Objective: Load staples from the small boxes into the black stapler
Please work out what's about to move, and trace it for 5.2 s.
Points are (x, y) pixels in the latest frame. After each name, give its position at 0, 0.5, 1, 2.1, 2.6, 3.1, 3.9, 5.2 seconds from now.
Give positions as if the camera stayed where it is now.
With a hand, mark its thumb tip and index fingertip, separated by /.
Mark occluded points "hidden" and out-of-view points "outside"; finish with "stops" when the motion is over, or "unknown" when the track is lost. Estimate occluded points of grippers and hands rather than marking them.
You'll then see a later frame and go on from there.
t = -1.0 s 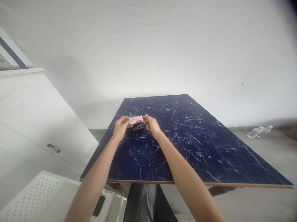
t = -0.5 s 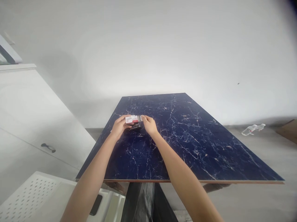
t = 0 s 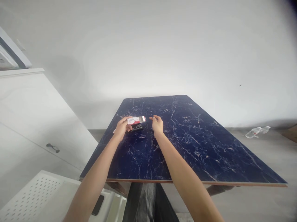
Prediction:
red and white staple box: (134, 121) (133, 120) (133, 120) (131, 119) (135, 120) (134, 119) (156, 126) (156, 126)
red and white staple box: hidden hidden hidden hidden hidden hidden (146, 133) (138, 139)
right hand: (154, 117)/(152, 116) (149, 114)/(149, 114) (144, 116)/(144, 116) (143, 119)/(141, 116) (142, 119)/(143, 118) (140, 119)/(140, 117) (149, 122)/(148, 122) (138, 131)/(139, 131)

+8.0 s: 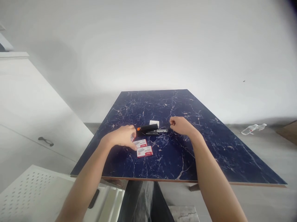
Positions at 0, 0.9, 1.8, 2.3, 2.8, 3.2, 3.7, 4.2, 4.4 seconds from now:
red and white staple box: (140, 144) (143, 123) (139, 120) (140, 121) (141, 121) (140, 121) (141, 121) (140, 122) (139, 120)
silver strip of staples: hidden hidden hidden hidden hidden hidden hidden (150, 124) (157, 114)
left hand: (135, 148)/(135, 139) (141, 126)/(141, 119) (135, 120)/(138, 117) (135, 120)/(138, 116) (136, 121)/(139, 117) (136, 121)/(139, 117) (136, 121)/(139, 117) (136, 120)/(139, 117) (135, 120)/(137, 116)
right hand: (173, 126)/(172, 126) (149, 126)/(148, 119) (151, 123)/(149, 118) (150, 124)/(148, 123) (151, 124)/(148, 122) (152, 123)/(150, 122) (152, 124)/(149, 124) (151, 124)/(149, 124) (157, 117)/(158, 118)

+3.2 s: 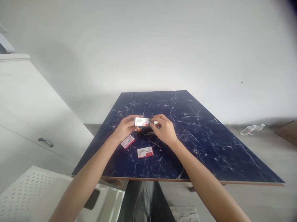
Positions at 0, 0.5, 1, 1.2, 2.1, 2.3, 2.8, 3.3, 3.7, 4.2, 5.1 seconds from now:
red and white staple box: (142, 122) (142, 122) (141, 122) (140, 120) (147, 122) (147, 122) (148, 123) (145, 140) stops
silver strip of staples: hidden hidden (151, 124) (157, 115) hidden hidden hidden hidden (169, 117) (161, 119) (159, 124)
left hand: (137, 122)/(140, 118) (137, 122)/(140, 118) (137, 121)/(140, 118) (136, 121)/(138, 117) (141, 124)/(143, 119) (141, 124)/(143, 119) (140, 125)/(144, 121) (147, 134)/(149, 131) (144, 130)/(146, 123) (142, 129)/(143, 122) (142, 129)/(143, 123)
right hand: (152, 124)/(150, 123) (153, 124)/(149, 125) (152, 125)/(150, 125) (158, 118)/(159, 118) (155, 119)/(154, 121) (155, 117)/(155, 121) (159, 117)/(160, 119) (176, 118)/(177, 115) (170, 118)/(174, 115) (162, 116)/(165, 116) (159, 126)/(159, 125)

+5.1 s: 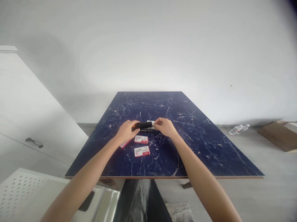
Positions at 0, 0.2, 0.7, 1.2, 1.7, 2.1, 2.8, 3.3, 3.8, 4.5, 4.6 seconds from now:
black stapler: (144, 126) (144, 126) (144, 126) (145, 126) (145, 126) (145, 126) (144, 126) (144, 126) (146, 125) (153, 123) (153, 123)
left hand: (139, 129)/(140, 123) (139, 129)/(140, 123) (139, 129)/(140, 123) (139, 129)/(140, 123) (139, 129)/(140, 123) (139, 129)/(140, 123) (139, 129)/(141, 122) (140, 129)/(142, 122) (141, 129)/(142, 123) (144, 126)/(145, 121) (142, 130)/(143, 125)
right hand: (155, 125)/(155, 125) (155, 126)/(155, 126) (156, 124)/(156, 124) (160, 127)/(159, 125) (164, 127)/(163, 126) (160, 127)/(159, 127) (154, 128)/(155, 128) (153, 128)/(154, 128) (153, 125)/(154, 124) (150, 126)/(152, 122) (150, 126)/(152, 122)

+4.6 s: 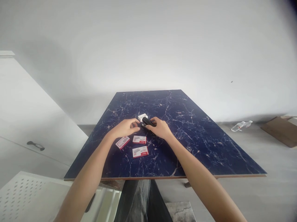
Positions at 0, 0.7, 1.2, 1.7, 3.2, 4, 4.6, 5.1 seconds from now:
black stapler: (148, 123) (151, 128) (151, 130) stops
red and white staple box: (139, 140) (140, 149) (147, 150) hidden (145, 137) (145, 137) hidden hidden
red and white staple box: (140, 152) (142, 153) (147, 152) hidden (145, 143) stops
red and white staple box: (123, 142) (123, 142) (123, 142) hidden (125, 142) (128, 145) (145, 134) (145, 135)
left hand: (139, 130)/(141, 125) (141, 158)/(146, 143) (144, 154)/(149, 150) (147, 137)/(145, 133) (129, 149)/(135, 132) (121, 147)/(136, 140) (148, 142)/(150, 122) (146, 134)/(146, 116)
right hand: (148, 126)/(150, 122) (147, 126)/(153, 125) (147, 126)/(153, 125) (148, 124)/(153, 125) (149, 122)/(152, 129) (149, 123)/(150, 126) (150, 126)/(149, 125) unknown

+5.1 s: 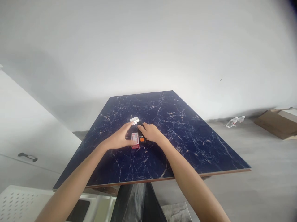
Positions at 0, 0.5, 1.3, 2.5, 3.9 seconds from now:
black stapler: (141, 134) (142, 134) (141, 134) (189, 113) (188, 115)
red and white staple box: (135, 121) (135, 126) hidden (182, 113) (178, 115)
red and white staple box: (135, 147) (135, 147) hidden (186, 121) (184, 123)
red and white staple box: (135, 139) (135, 139) hidden (185, 117) (184, 119)
left hand: (135, 138)/(135, 120) (134, 128)/(137, 128) unknown

